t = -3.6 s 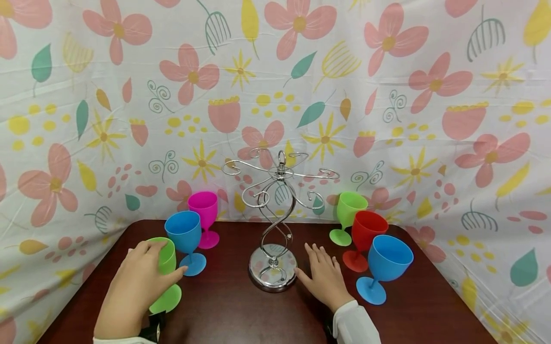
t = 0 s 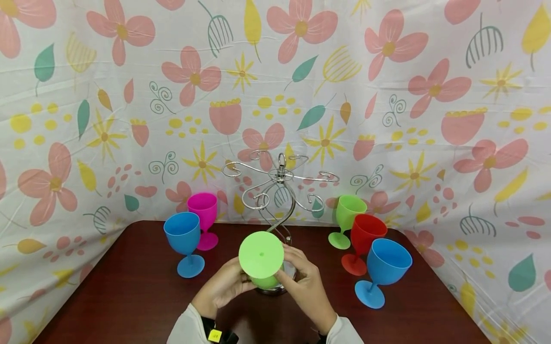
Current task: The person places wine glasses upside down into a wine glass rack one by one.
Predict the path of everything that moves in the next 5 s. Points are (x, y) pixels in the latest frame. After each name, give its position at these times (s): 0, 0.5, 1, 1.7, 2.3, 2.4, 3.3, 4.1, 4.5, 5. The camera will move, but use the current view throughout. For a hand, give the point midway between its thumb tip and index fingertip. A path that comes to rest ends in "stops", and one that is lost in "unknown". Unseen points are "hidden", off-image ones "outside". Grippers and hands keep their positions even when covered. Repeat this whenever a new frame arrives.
green plastic wine glass: (263, 263) (271, 268) (275, 269) (290, 267) (298, 264) (302, 261) (317, 196) (295, 190) (283, 190) (295, 190)
left hand: (269, 258) (270, 267) (269, 267) (269, 241) stops
right hand: (280, 261) (282, 261) (287, 256) (302, 247) (311, 243) (315, 242) (332, 177) (300, 171) (299, 170) (309, 168)

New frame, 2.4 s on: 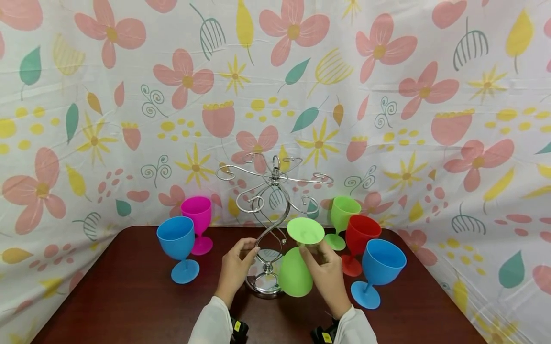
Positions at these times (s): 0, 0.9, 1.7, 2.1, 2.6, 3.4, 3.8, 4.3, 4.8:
green plastic wine glass: (298, 263) (312, 198) (289, 192) (278, 193) (290, 192) stops
right hand: (310, 243) (326, 179) (295, 173) (293, 171) (303, 169) (298, 176) (298, 179) (306, 194) (309, 222)

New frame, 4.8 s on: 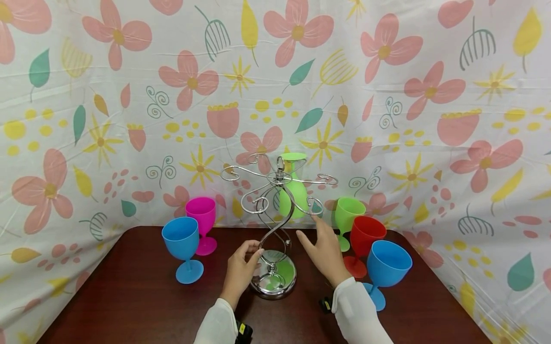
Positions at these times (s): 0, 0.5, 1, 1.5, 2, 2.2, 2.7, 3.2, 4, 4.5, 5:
blue plastic wine glass: (182, 244) (182, 244) (182, 244) (182, 244) (182, 244) (182, 244) (182, 244) (183, 239) (190, 243) (200, 242) (217, 247)
left hand: (271, 249) (271, 248) (271, 249) (270, 249) (260, 236) (252, 229) (217, 225) (207, 233) stops
right hand: (313, 223) (308, 242) (307, 251) (307, 252) (307, 253) (307, 253) (306, 253) (307, 253) (306, 254) (306, 252) (305, 249)

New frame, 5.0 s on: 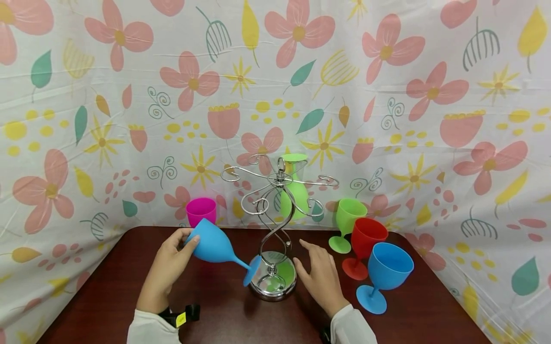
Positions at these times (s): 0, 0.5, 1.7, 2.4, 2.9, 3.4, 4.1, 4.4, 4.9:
blue plastic wine glass: (217, 247) (244, 259) (263, 268) (280, 266) (292, 267) (300, 263) (326, 228) (323, 213) (311, 216)
left hand: (206, 234) (233, 243) (255, 251) (265, 250) (271, 245) stops
right hand: (306, 250) (289, 262) (279, 269) (297, 261) (306, 250) (313, 245) (341, 201) (337, 188) (323, 190)

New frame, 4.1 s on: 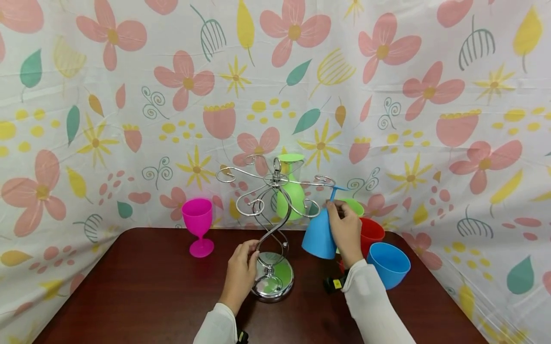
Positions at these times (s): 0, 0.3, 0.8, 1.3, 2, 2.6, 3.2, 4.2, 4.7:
blue plastic wine glass: (323, 228) (320, 213) (308, 216) (316, 216) stops
right hand: (337, 201) (334, 188) (320, 190) (331, 190) (328, 192) (332, 195) (340, 219) (314, 250) (311, 252)

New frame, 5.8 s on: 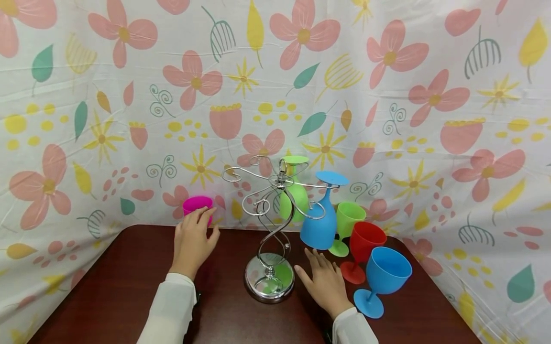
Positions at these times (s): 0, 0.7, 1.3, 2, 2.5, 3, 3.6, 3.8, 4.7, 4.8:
magenta plastic wine glass: (199, 212) (200, 218) (202, 221) (202, 231) (207, 239) (231, 244) (261, 264) (265, 268) (277, 271) (279, 271)
left hand: (223, 218) (215, 219) (213, 225) (205, 229) (194, 233) (214, 245) (242, 262) (247, 265) (269, 271) (268, 272)
right hand: (310, 259) (310, 259) (309, 258) (305, 259) (301, 259) (294, 265) (282, 265) (282, 266) (292, 260) (294, 259)

